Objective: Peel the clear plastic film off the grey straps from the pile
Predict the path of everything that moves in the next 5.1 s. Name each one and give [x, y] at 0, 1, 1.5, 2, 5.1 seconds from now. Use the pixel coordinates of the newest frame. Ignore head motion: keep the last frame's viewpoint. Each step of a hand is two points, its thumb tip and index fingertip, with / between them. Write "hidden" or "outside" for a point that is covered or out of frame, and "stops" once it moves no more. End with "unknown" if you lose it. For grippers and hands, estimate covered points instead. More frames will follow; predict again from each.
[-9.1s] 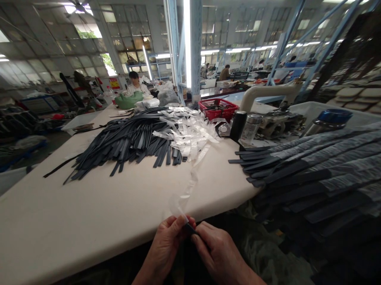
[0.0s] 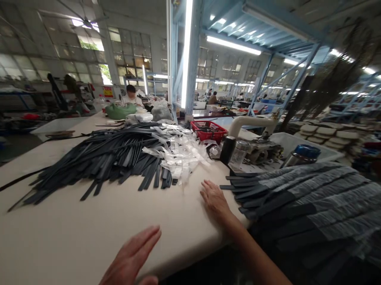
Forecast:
clear plastic film sleeve: hidden hidden [179, 171] [172, 221] outside
right hand: [202, 190]/[199, 183] [215, 184]/[211, 178] [183, 177]/[179, 180] [178, 239]/[171, 240] [88, 243]/[92, 240]

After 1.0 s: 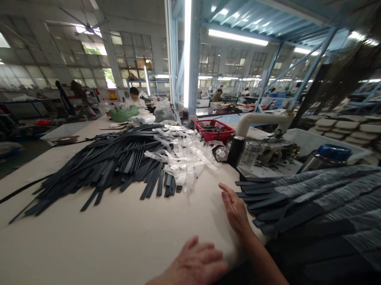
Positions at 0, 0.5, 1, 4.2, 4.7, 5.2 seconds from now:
clear plastic film sleeve: hidden [182, 178] [175, 241] hidden outside outside
dark grey strap: hidden hidden hidden [79, 245] outside outside
right hand: [223, 193]/[219, 185] [187, 185]/[183, 188] [181, 266]/[173, 268] [81, 268]/[86, 262] outside outside

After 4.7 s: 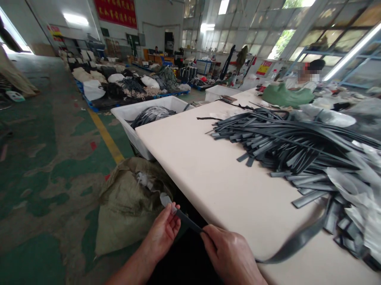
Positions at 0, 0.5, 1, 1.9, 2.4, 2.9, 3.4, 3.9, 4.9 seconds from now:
clear plastic film sleeve: [167, 202] [168, 205] [143, 189] [160, 193] [184, 227] [185, 218] [185, 218] [191, 235] [199, 233]
dark grey strap: [262, 260] [259, 261] [192, 241] [194, 232] [200, 252] [202, 248] [206, 250] [207, 263] [214, 258]
left hand: [170, 205]/[172, 205] [173, 212]/[175, 211] [153, 195]/[155, 195] [168, 201]/[171, 200] [193, 240]/[198, 244] [194, 231]/[199, 235] [197, 238]/[201, 237] [202, 247]/[210, 261] [204, 238]/[212, 246]
right hand: [206, 233]/[207, 245] [200, 230]/[202, 242] [200, 252]/[191, 225] [201, 236]/[193, 209] [211, 258]/[199, 233] [217, 254]/[206, 231] [215, 253]/[210, 227] [220, 273]/[207, 246] [223, 269]/[213, 240]

